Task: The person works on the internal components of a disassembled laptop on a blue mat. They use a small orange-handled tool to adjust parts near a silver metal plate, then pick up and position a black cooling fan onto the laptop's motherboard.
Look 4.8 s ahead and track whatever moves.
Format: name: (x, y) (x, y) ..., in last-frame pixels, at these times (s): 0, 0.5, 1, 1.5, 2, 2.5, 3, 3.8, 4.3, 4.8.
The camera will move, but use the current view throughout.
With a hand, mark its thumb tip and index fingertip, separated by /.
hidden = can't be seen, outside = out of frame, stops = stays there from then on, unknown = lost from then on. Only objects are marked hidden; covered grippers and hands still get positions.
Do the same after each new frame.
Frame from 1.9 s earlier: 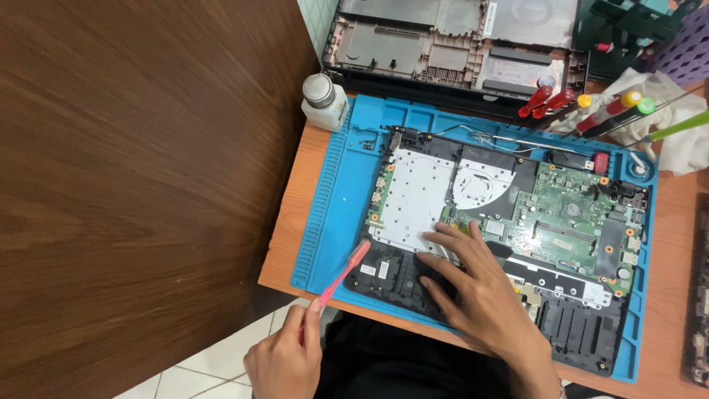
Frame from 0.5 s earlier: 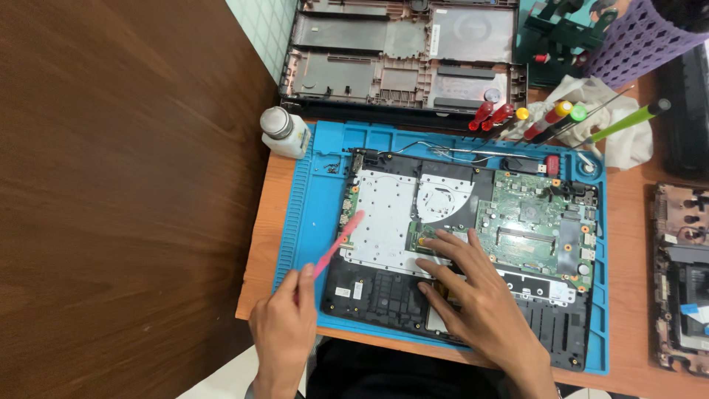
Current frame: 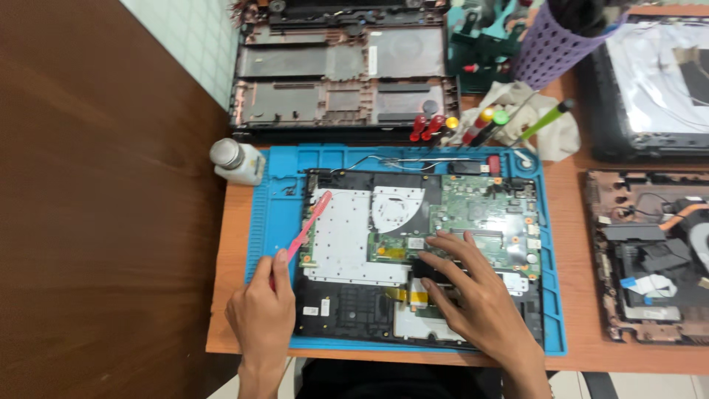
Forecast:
pink toothbrush: (301, 236) (389, 232) (469, 227) (696, 90) outside (608, 37) stops
left hand: (281, 255)/(280, 274) (367, 248)/(364, 243) (454, 243)/(449, 243) (472, 195)/(471, 186) (470, 152)/(470, 145) (471, 148)/(467, 144) (459, 143)/(455, 140) (313, 226)/(300, 223) (320, 222)/(305, 221) (321, 211)/(306, 214)
right hand: (426, 284)/(420, 256) (468, 267)/(476, 231) (482, 235)/(474, 219) outside outside (625, 32)/(630, 16) (633, 50)/(640, 27) (532, 213)/(540, 209) (526, 216)/(535, 205) (525, 202)/(535, 190)

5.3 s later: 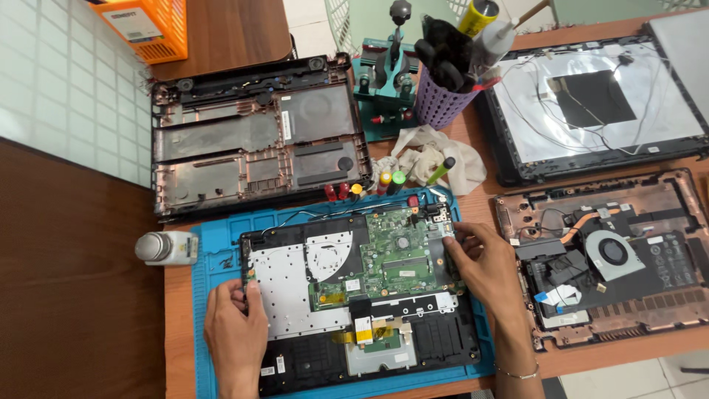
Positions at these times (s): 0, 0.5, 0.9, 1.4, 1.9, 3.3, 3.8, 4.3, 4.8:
thin black and white antenna wires: (312, 214) (312, 214) (308, 217) (280, 225) (277, 230) (272, 233) (289, 245) (293, 258) (294, 258)
left hand: (254, 283)/(241, 287) (256, 244)/(251, 230) (243, 242)/(261, 230) (241, 238)/(259, 236) (205, 231)/(221, 227) (249, 241)/(250, 234) (235, 238)/(242, 235) (236, 243)/(247, 238) (236, 242)/(249, 239)
right hand: (447, 239)/(455, 224) (396, 244)/(398, 219) (335, 256)/(330, 236) (283, 237)/(270, 218) (275, 233)/(275, 226) (277, 243)/(271, 231) (295, 249)/(300, 249) (288, 264)/(295, 267) (283, 269)/(288, 259)

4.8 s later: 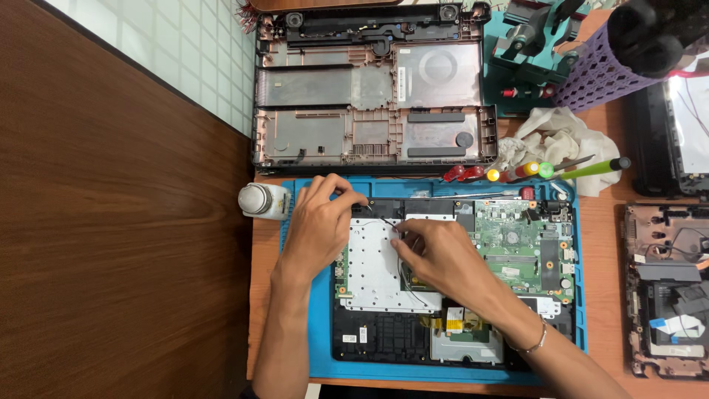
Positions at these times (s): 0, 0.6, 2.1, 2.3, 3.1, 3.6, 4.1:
thin black and white antenna wires: (394, 228) (384, 217) (386, 221) (386, 223) (392, 217) (392, 216) (385, 219)
right hand: (395, 243)/(397, 231) (390, 227)/(387, 215) (392, 233)/(390, 221) (391, 239)/(388, 226) (400, 227)/(401, 216) (398, 223)/(402, 215) (390, 227)/(391, 217)

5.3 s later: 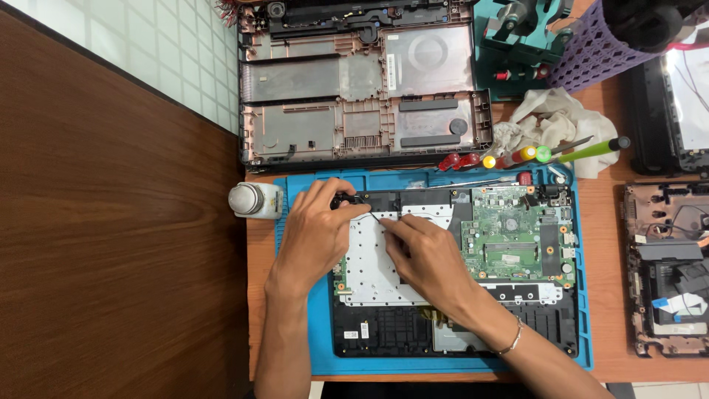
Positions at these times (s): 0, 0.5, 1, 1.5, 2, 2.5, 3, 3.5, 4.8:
thin black and white antenna wires: (380, 221) (391, 212) (392, 215) (396, 214) (400, 209) (401, 196) (403, 201) (403, 209) (397, 225)
left hand: (348, 208)/(367, 206) (346, 216)/(362, 219) (346, 211)/(363, 201) (355, 206)/(366, 204) (353, 206)/(369, 206) (359, 210)/(373, 209) (361, 217)/(381, 205) (368, 217)/(386, 204) (373, 222)/(394, 209)
right hand: (390, 242)/(384, 223) (399, 225)/(397, 210) (402, 234)/(397, 216) (406, 231)/(401, 214) (408, 217)/(406, 204) (410, 203)/(408, 192) (411, 208)/(412, 199) (410, 227)/(405, 209) (406, 264)/(392, 233)

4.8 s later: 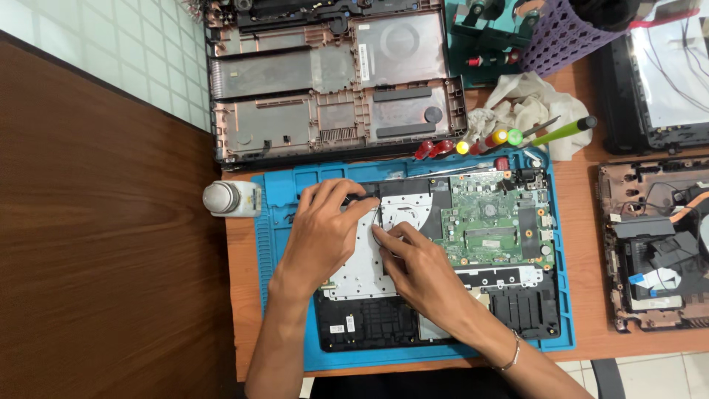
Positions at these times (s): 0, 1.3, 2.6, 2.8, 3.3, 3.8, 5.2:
thin black and white antenna wires: (376, 219) (382, 224) (382, 227) (384, 230) (383, 234) (383, 236) (389, 243)
left hand: (352, 218)/(371, 204) (356, 219)/(371, 208) (360, 216)/(373, 212) (363, 213)/(378, 212) (365, 218)/(380, 221) (366, 221)/(379, 229) (365, 237)/(382, 238)
right hand: (387, 258)/(371, 228) (402, 257)/(388, 231) (400, 259)/(387, 236) (397, 260)/(391, 239) (392, 264)/(385, 245) (398, 264)/(391, 245) (402, 269)/(395, 249)

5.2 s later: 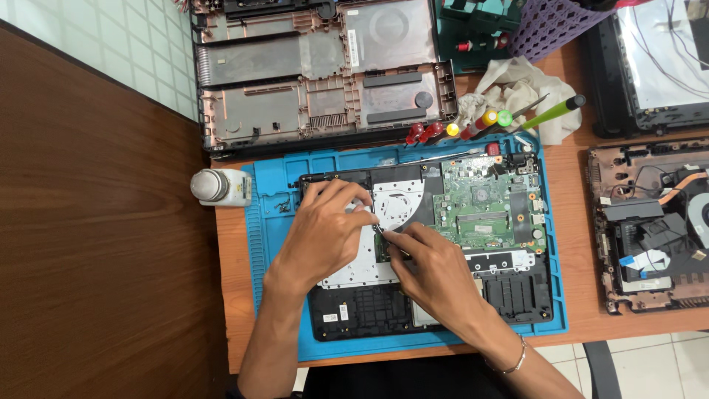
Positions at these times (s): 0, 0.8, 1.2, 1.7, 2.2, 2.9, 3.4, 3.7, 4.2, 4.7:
thin black and white antenna wires: (380, 228) (381, 233) (377, 236) (376, 247) (374, 255) (375, 254) (371, 238) (368, 228) stops
left hand: (356, 223)/(373, 223) (360, 229)/(375, 229) (349, 219)/(370, 215) (354, 257)/(375, 248) (364, 259)/(372, 250) (372, 265)/(365, 259) (339, 234)/(337, 216) (336, 221)/(320, 192) (325, 214)/(309, 187) (335, 222)/(331, 195)
right hand: (394, 254)/(387, 234) (390, 262)/(384, 239) (384, 272)/(375, 246) (392, 289)/(380, 264) (401, 296)/(390, 282) (407, 270)/(408, 259) (396, 257)/(394, 238) (373, 239)/(369, 199) (366, 227)/(360, 185) (376, 231)/(369, 201)

